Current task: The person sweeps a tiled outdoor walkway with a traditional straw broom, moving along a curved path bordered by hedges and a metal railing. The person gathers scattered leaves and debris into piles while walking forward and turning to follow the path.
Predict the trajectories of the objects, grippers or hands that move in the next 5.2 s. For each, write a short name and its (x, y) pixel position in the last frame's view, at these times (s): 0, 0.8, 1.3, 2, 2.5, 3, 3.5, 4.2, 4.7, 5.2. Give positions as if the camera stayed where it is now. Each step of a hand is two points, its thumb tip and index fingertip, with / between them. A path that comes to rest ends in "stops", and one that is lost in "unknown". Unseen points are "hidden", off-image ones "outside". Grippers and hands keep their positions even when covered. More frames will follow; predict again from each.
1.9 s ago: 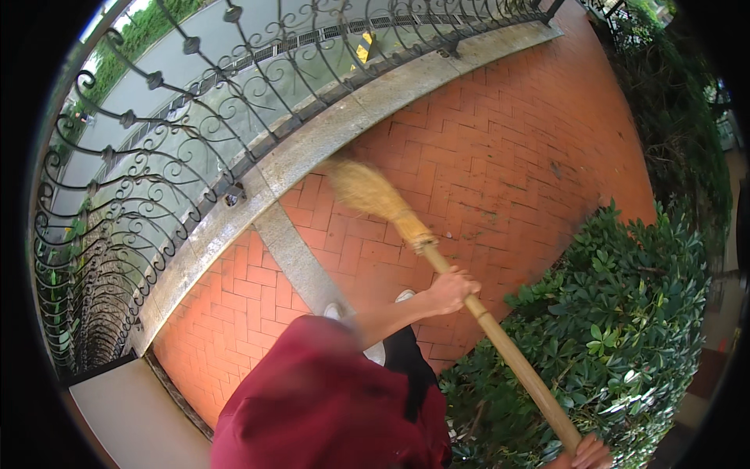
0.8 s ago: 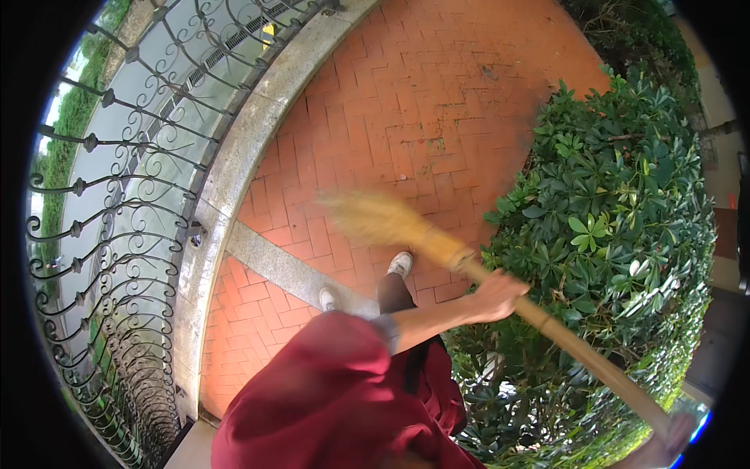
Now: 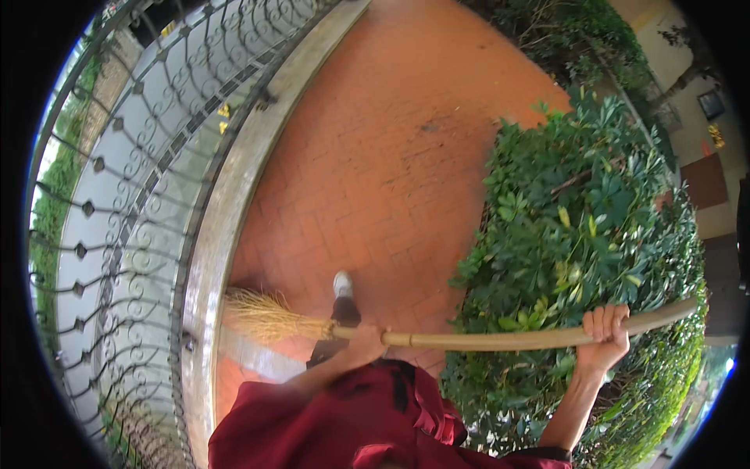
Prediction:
straw broom with bamboo handle: (410, 340) (457, 180) (409, 111) (427, 124) (507, 135) (489, 89) (474, 57) (459, 62) (492, 42) (486, 52)
left hand: (392, 340)/(393, 335) (479, 190)/(480, 179) (396, 155)/(396, 151) (459, 140)/(460, 138) (528, 142)/(530, 142) (512, 111)/(516, 105) (499, 85)/(502, 80) (452, 86)/(455, 87) (511, 52)/(511, 48) (510, 59)/(512, 55)

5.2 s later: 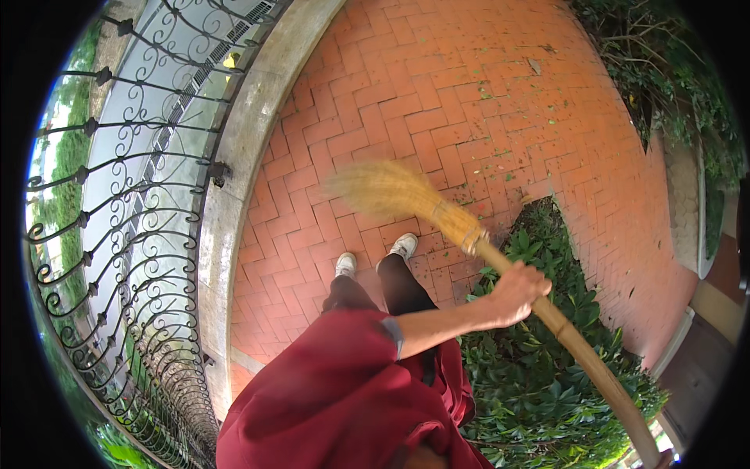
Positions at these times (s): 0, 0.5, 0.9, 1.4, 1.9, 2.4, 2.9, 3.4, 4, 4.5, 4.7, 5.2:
straw broom with bamboo handle: (498, 261) (498, 179) (434, 255) (419, 103) (509, 107) (483, 59) (537, 6) outside outside outside outside outside
left hand: (530, 296)/(537, 293) (533, 215)/(537, 213) (446, 260)/(453, 246) (471, 150)/(477, 145) (569, 173)/(576, 166) (456, 100)/(456, 92) (545, 54)/(549, 54) (510, 18)/(511, 13) outside outside outside outside

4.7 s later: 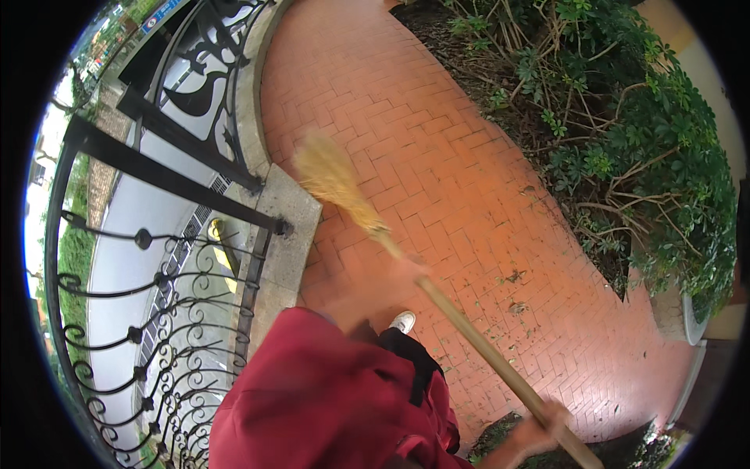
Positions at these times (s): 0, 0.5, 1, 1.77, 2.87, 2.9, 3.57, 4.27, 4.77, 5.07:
straw broom with bamboo handle: (422, 283) (489, 188) (364, 153) (528, 200) (493, 309) (485, 320) (300, 452) outside outside outside
left hand: (421, 286)/(422, 283) (509, 239)/(512, 239) (351, 166)/(354, 161) (530, 256)/(533, 256) (480, 294)/(480, 294) (473, 303)/(473, 303) (271, 412)/(268, 413) outside outside outside
right hand: (557, 420)/(551, 420) (590, 454)/(563, 467) (489, 217)/(486, 223) (548, 468)/outside outside outside (61, 338)/(71, 340) outside outside outside

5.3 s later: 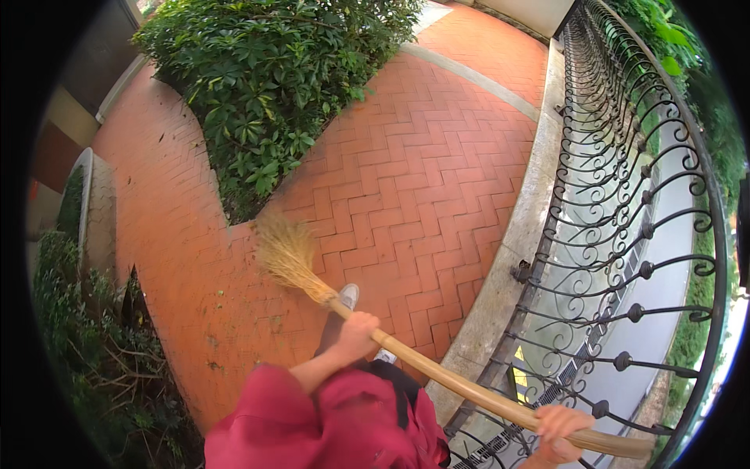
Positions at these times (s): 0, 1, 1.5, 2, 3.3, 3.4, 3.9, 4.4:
straw broom with bamboo handle: (404, 353) (246, 352) (233, 402) (303, 446) outside outside outside outside
left hand: (377, 332)/(374, 329) (278, 347)/(274, 344) (284, 409)/(280, 408) (353, 468)/(351, 467) outside outside (214, 453)/(215, 453) outside
right hand: (559, 443)/(561, 440) outside outside unknown

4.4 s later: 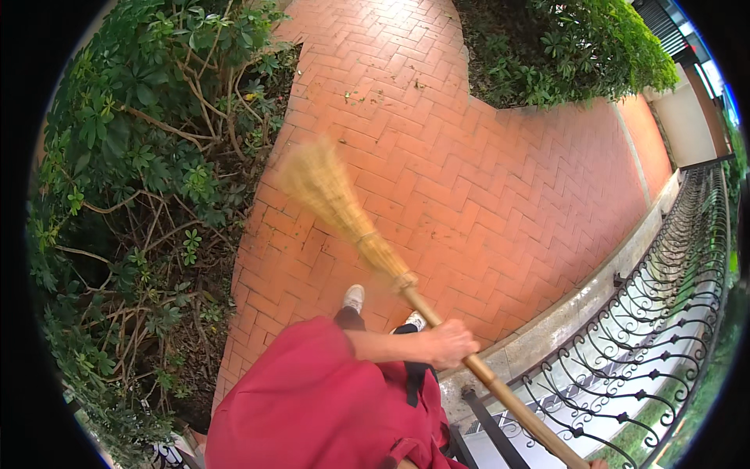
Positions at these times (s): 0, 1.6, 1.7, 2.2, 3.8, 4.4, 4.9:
straw broom with bamboo handle: (422, 306) (530, 285) (490, 317) (472, 349) (369, 455) (283, 439) (278, 436)
left hand: (458, 351)/(458, 349) (508, 269)/(511, 268) (437, 289)/(438, 286) (483, 387)/(486, 384) (382, 467)/(384, 467) outside/(309, 464) (297, 452)/(300, 445)
right hand: (605, 460)/(600, 463) (622, 393)/(616, 400) (599, 382)/(597, 386) outside outside outside outside

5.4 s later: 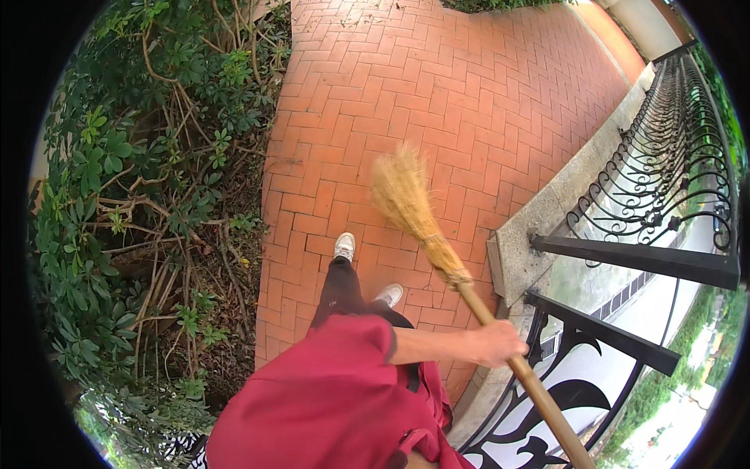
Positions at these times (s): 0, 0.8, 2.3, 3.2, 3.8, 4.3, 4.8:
straw broom with bamboo handle: (477, 306) (449, 135) outside outside outside outside outside
left hand: (501, 360)/(504, 354) (485, 181)/(487, 175) (497, 2)/(497, 1) outside outside outside outside

